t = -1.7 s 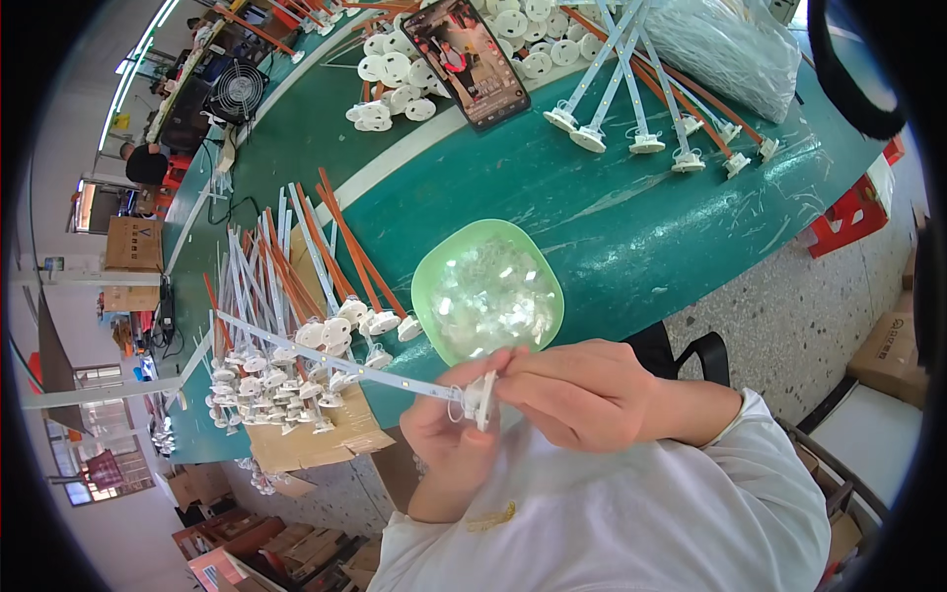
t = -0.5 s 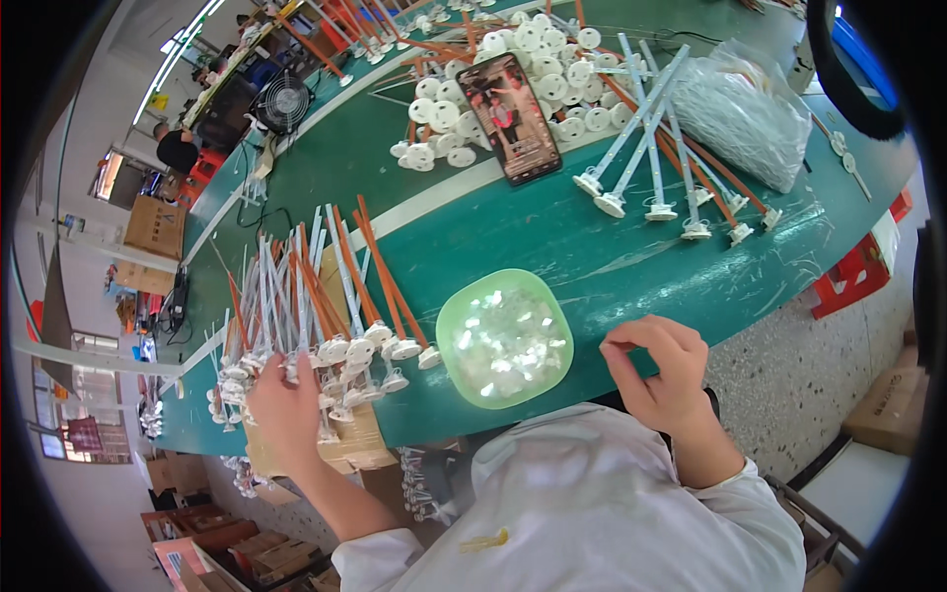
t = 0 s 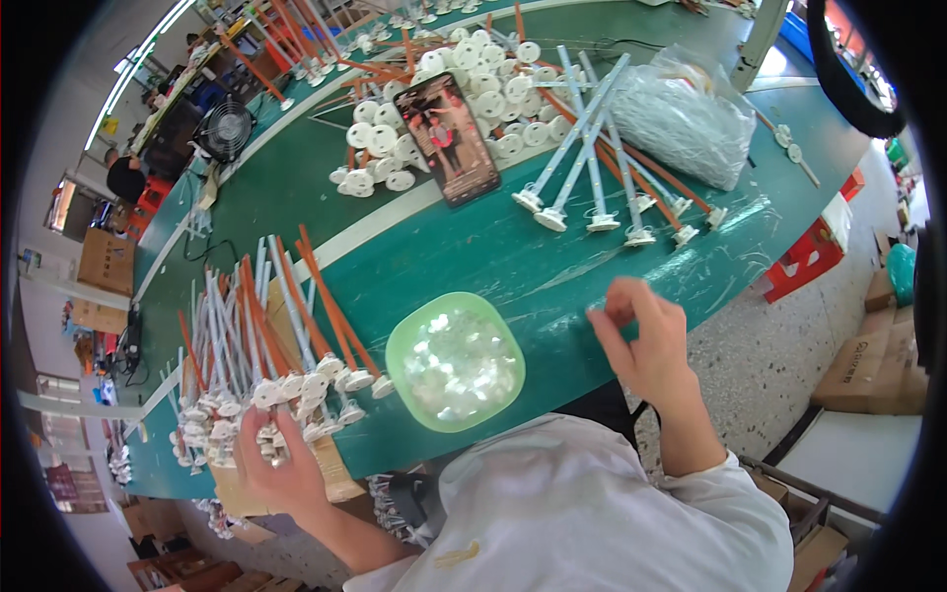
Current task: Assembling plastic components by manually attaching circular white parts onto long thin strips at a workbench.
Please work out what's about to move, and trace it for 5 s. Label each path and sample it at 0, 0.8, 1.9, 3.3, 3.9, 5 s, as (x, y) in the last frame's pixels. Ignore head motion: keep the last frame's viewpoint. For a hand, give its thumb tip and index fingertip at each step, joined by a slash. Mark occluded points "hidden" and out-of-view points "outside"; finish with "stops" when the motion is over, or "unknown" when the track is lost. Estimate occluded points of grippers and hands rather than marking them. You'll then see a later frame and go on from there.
white LED strip with round base: (579, 127) (579, 127) (374, 348) (287, 422) (300, 413) (300, 418)
left hand: (280, 414)/(251, 408) (400, 434)/(389, 422) (473, 467)/(484, 416) (434, 468)/(410, 424) (442, 461)/(425, 417) (449, 464)/(429, 420)
right hand: (597, 323)/(613, 303) (623, 241)/(628, 213) (512, 447)/(492, 447) (471, 384)/(460, 380) (464, 371)/(455, 361) (463, 373)/(451, 363)

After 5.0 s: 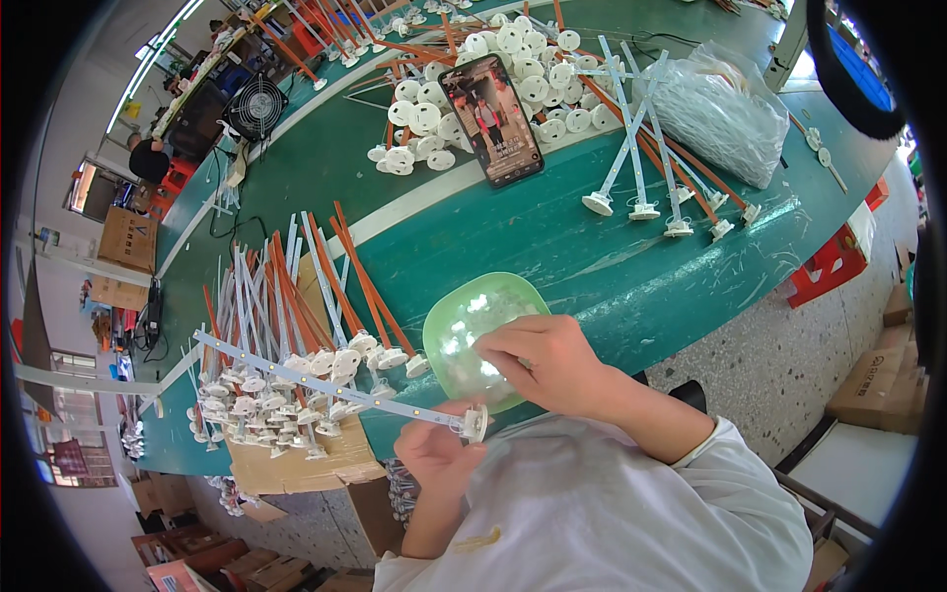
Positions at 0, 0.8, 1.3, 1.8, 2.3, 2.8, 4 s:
white LED strip with round base: (334, 391) (324, 423) (357, 459) (367, 449) (376, 457) (376, 462) (380, 449)
left hand: (481, 445)/(463, 400) (487, 448)/(452, 407) (470, 444)/(412, 404) (489, 482)/(438, 422) (502, 507)/(471, 452) (504, 517)/(473, 459) (516, 502)/(489, 444)
right hand: (501, 352)/(490, 341) (499, 345)/(494, 339) (498, 413)/(490, 408) (507, 449)/(498, 441) (533, 456)/(516, 465) (532, 465)/(520, 472) (536, 462)/(526, 463)

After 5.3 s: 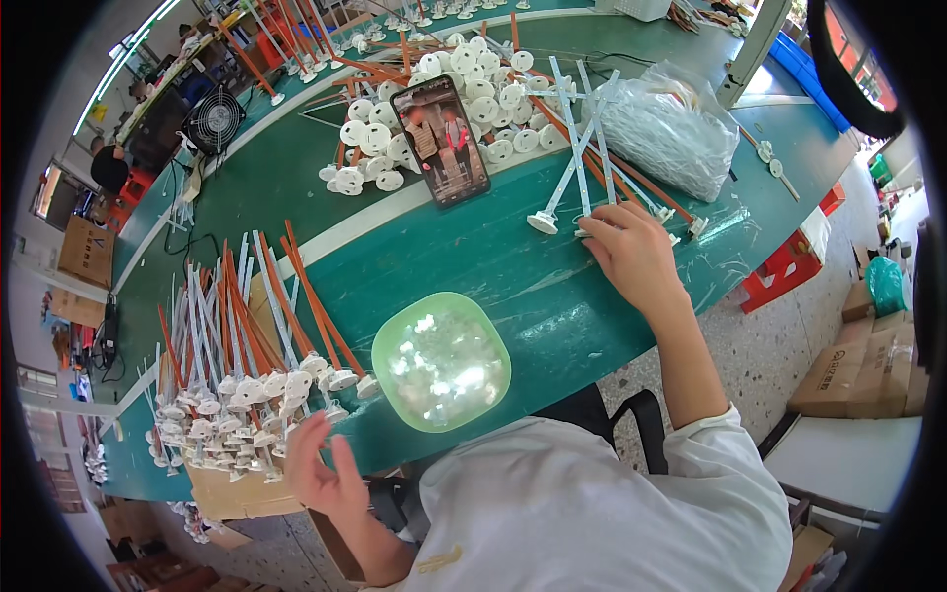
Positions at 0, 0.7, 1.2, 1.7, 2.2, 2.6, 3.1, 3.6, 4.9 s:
white LED strip with round base: (574, 145) (360, 333) (338, 359) (277, 464) (281, 449) (286, 447) (280, 451) (281, 458) (346, 447)
left hand: (337, 438)/(325, 424) (477, 462)/(478, 432) (461, 481)/(460, 428) (414, 483)/(377, 431) (420, 473)/(388, 418) (427, 473)/(394, 418) (423, 473)/(391, 419) (414, 472)/(378, 421) (448, 477)/(419, 407)
right hand: (600, 245)/(594, 223) (500, 450)/(476, 453) (498, 475)/(470, 465) (465, 383)/(445, 361) (452, 378)/(451, 372) (445, 348)/(435, 346) (448, 361)/(435, 349) (448, 425)/(442, 418) (478, 438)/(468, 435)

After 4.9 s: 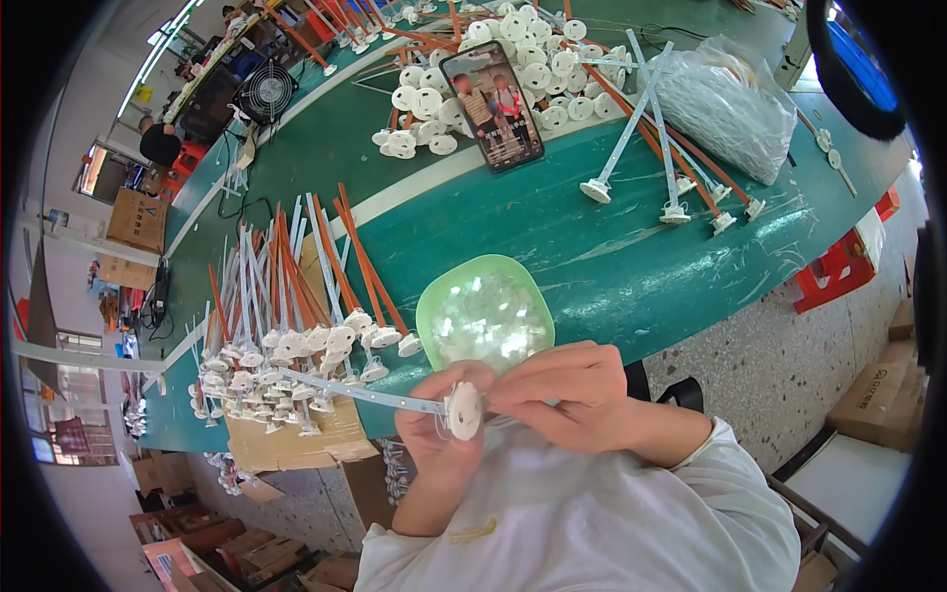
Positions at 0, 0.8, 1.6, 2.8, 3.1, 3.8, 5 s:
white LED strip with round base: (367, 395) (358, 400) (371, 401) (358, 363) (365, 325) (248, 307) hidden
white LED strip with round base: (660, 127) (660, 127) (660, 127) (660, 127) (660, 127) (660, 127) (569, 219)
left hand: (473, 440)/(454, 367) (486, 436)/(468, 366) (506, 477)/(502, 389) (505, 453)/(513, 401) (472, 435)/(479, 386) (271, 350)/(251, 348) (508, 420)/(503, 375)
right hand: (510, 404)/(498, 399) (505, 416)/(496, 412) (524, 429)/(523, 429) (524, 439)/(522, 434) (516, 430)/(517, 422) (657, 295)/(680, 304) (618, 346)/(611, 337)

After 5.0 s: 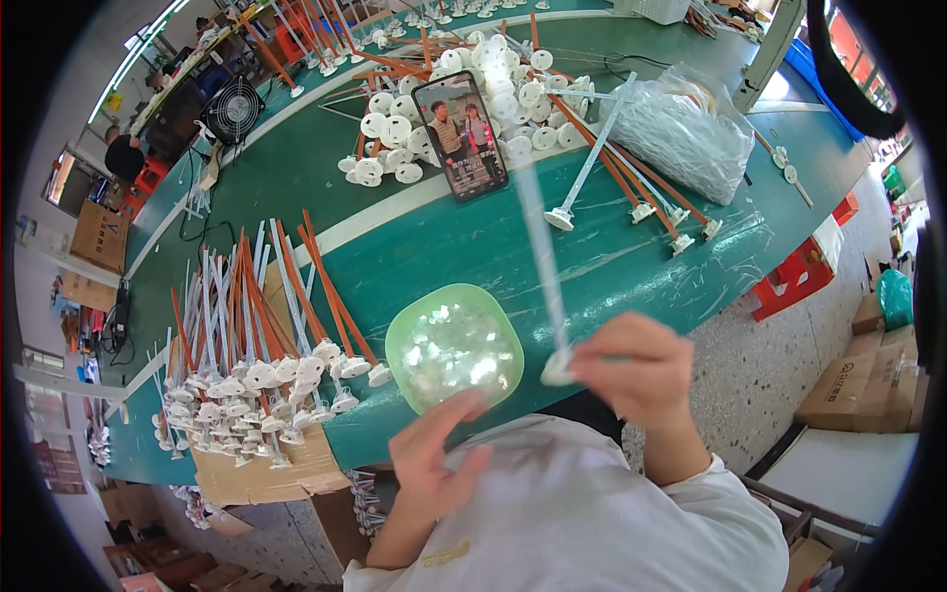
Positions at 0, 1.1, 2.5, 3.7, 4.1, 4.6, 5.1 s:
white LED strip with round base: (542, 252) (261, 415) (299, 467) (322, 524) (323, 518) (318, 502) (332, 480)
left hand: (484, 446)/(476, 403) (409, 469)/(387, 427) (435, 472)/(383, 421) (427, 522)/(409, 494) (474, 548)/(402, 486) (459, 545)/(396, 479) (446, 490)/(385, 435)
right hand: (588, 368)/(582, 361) (472, 388)/(458, 374) (471, 371)/(462, 367) (449, 457)/(441, 450) (452, 454)/(445, 448) (455, 463)/(453, 454) (474, 456)/(474, 455)

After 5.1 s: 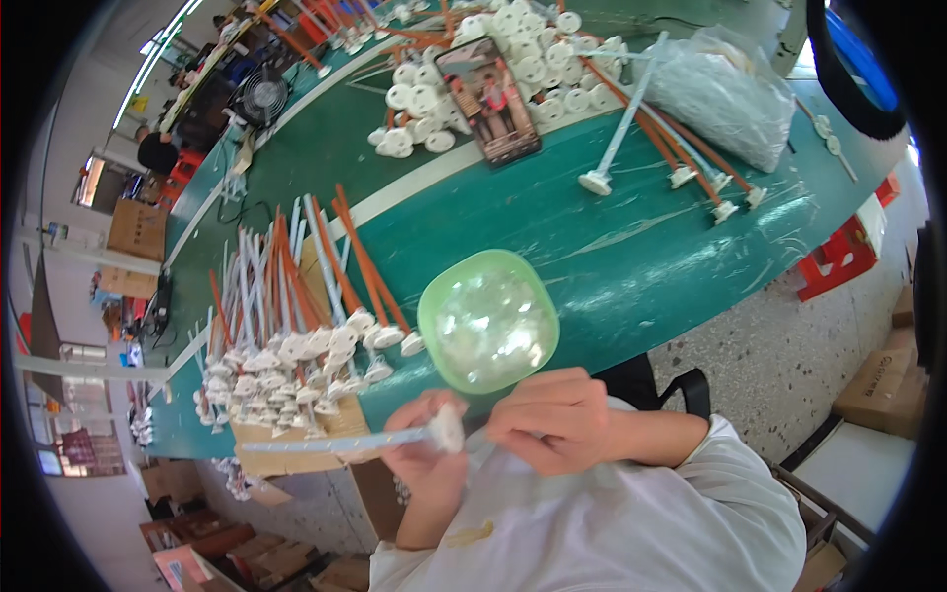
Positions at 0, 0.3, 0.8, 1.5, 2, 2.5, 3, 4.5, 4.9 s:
white LED strip with round base: (348, 443) (364, 433) (365, 443) (348, 443) (189, 308) hidden hidden hidden hidden
white LED strip with round base: (630, 111) (630, 111) (630, 111) (630, 111) (630, 111) (595, 103) (424, 272) (339, 325) (314, 398)
left hand: (471, 459)/(414, 401) (468, 457)/(426, 393) (492, 450)/(448, 397) (506, 463)/(474, 409) (279, 374)/(256, 353) (252, 362)/(228, 353) (508, 414)/(521, 364) (486, 448)/(471, 385) (450, 438)/(425, 386)
right hand: (503, 426)/(501, 424) (501, 422)/(496, 420) (507, 422)/(496, 423) (517, 442)/(508, 437) (561, 339)/(560, 320) (630, 202)/(623, 182) (535, 410)/(537, 391) (521, 425)/(496, 430) (519, 361)/(510, 350)

